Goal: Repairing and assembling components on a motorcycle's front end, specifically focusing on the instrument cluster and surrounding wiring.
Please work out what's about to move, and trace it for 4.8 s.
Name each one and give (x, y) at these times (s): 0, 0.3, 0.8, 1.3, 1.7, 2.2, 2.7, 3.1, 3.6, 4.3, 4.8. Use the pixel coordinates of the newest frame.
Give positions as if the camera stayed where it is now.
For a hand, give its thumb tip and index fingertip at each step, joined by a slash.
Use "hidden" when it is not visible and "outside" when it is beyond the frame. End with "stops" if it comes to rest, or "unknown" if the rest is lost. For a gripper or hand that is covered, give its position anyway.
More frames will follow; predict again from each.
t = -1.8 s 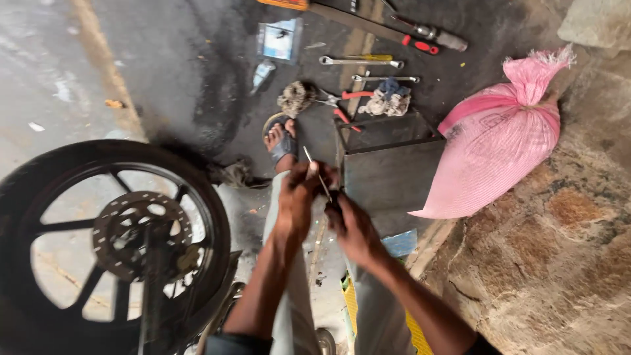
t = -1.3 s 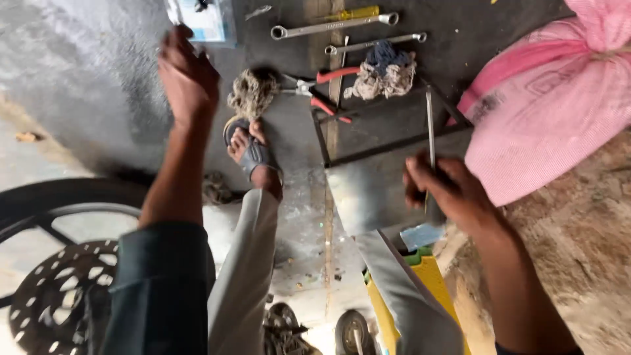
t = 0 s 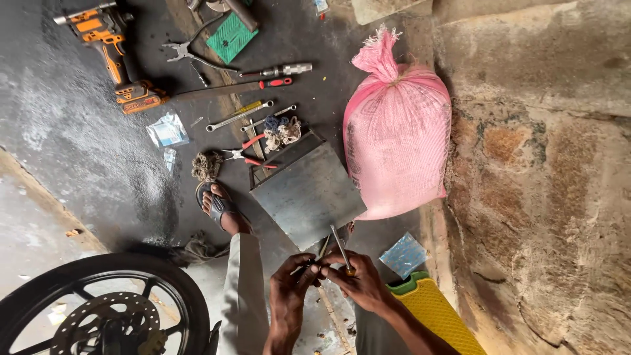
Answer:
screwdriver with black and yellow handle: (344, 256) (356, 261) (403, 307) outside outside outside outside outside outside outside outside
small black switch part: (311, 264) (319, 272) (331, 324) outside outside outside outside outside outside hidden hidden
left hand: (317, 268)/(317, 259) (326, 277)/(323, 270) (345, 324)/(338, 310) outside outside outside outside outside outside outside outside
right hand: (323, 273)/(323, 267) (335, 271)/(331, 267) (378, 328)/(376, 324) outside outside outside outside outside outside outside outside

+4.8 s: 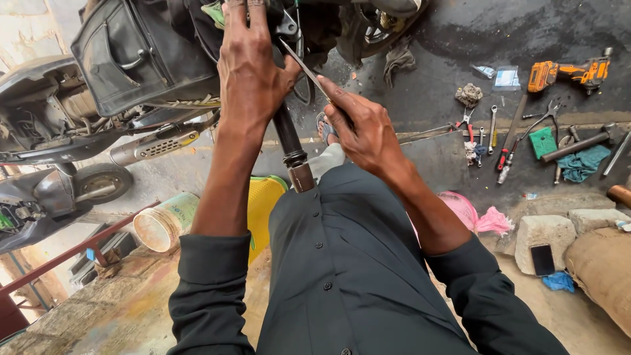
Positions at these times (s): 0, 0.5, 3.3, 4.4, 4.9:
screwdriver with black and yellow handle: (320, 89) (319, 81) (332, 75) (331, 75) (339, 77)
left hand: (289, 49)/outside (292, 51)/outside (300, 40)/(277, 19) (302, 54)/outside (299, 43)/(274, 19)
right hand: (327, 107)/(321, 71) (327, 107)/(315, 71) (337, 100)/(332, 62) (337, 104)/(325, 69) (347, 104)/(336, 67)

